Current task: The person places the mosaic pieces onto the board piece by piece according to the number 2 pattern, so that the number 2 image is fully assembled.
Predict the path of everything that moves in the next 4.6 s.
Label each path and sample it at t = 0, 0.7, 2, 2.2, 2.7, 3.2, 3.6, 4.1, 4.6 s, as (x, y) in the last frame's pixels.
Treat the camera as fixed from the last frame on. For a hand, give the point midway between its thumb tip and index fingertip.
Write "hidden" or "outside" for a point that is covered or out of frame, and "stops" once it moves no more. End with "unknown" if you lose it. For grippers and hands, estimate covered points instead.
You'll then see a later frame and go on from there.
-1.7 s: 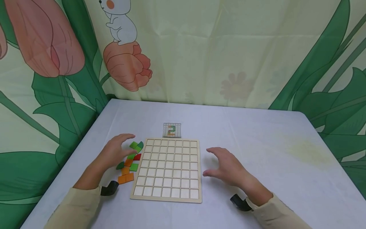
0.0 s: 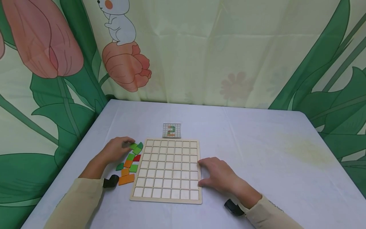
light green square tile: (133, 146) (133, 146) (153, 147) (156, 149) (159, 150) (161, 149) stops
left hand: (134, 146) (133, 147) (153, 148) (157, 150) (160, 150) (162, 149) stops

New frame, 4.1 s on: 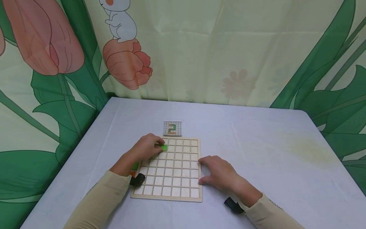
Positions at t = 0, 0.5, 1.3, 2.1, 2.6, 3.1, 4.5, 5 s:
light green square tile: (139, 149) (139, 149) (139, 149) (139, 149) (140, 149) (140, 148) (146, 145) (155, 146)
left hand: (165, 148) (165, 148) (148, 143) (141, 146) (140, 150) (140, 149) (147, 146) (156, 148)

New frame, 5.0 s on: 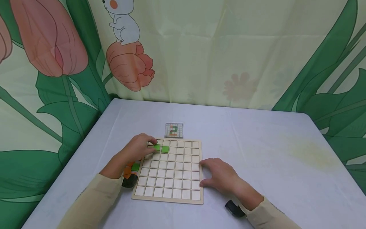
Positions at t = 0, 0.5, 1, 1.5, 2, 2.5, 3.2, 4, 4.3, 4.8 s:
light green square tile: (157, 148) (164, 148) (168, 150) (171, 149) stops
left hand: (158, 149) (165, 149) (170, 150) (172, 151) (174, 150) (174, 150) (164, 146) (147, 143) (146, 143) (144, 145)

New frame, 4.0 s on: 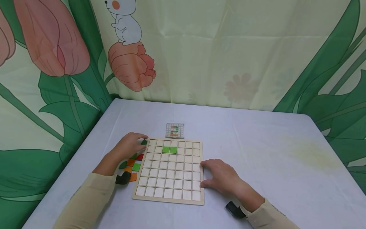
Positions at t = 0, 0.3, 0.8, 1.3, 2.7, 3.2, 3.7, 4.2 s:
dark green quarter-circle tile: (144, 142) (144, 142) (143, 144) (143, 144) (149, 144) (153, 145) (162, 146) (171, 147)
left hand: (148, 143) (147, 143) (145, 145) (144, 145) (150, 145) (155, 146) (164, 147) (172, 148)

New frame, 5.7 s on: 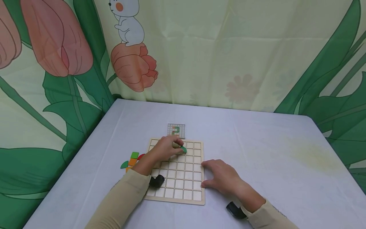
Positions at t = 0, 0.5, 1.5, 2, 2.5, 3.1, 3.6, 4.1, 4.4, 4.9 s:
left hand: (185, 149) (185, 151) (186, 154) (185, 153) (178, 152) (159, 150) (146, 153) (139, 153) stops

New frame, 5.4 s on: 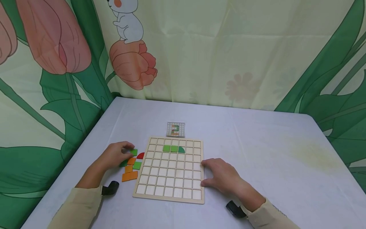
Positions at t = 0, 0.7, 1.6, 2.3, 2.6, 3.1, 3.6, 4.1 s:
light green square tile: (134, 152) (133, 152) (150, 152) (167, 155) (172, 156) (177, 157) stops
left hand: (135, 153) (134, 152) (150, 153) (169, 157) (173, 157) (178, 157) (179, 157) (182, 158)

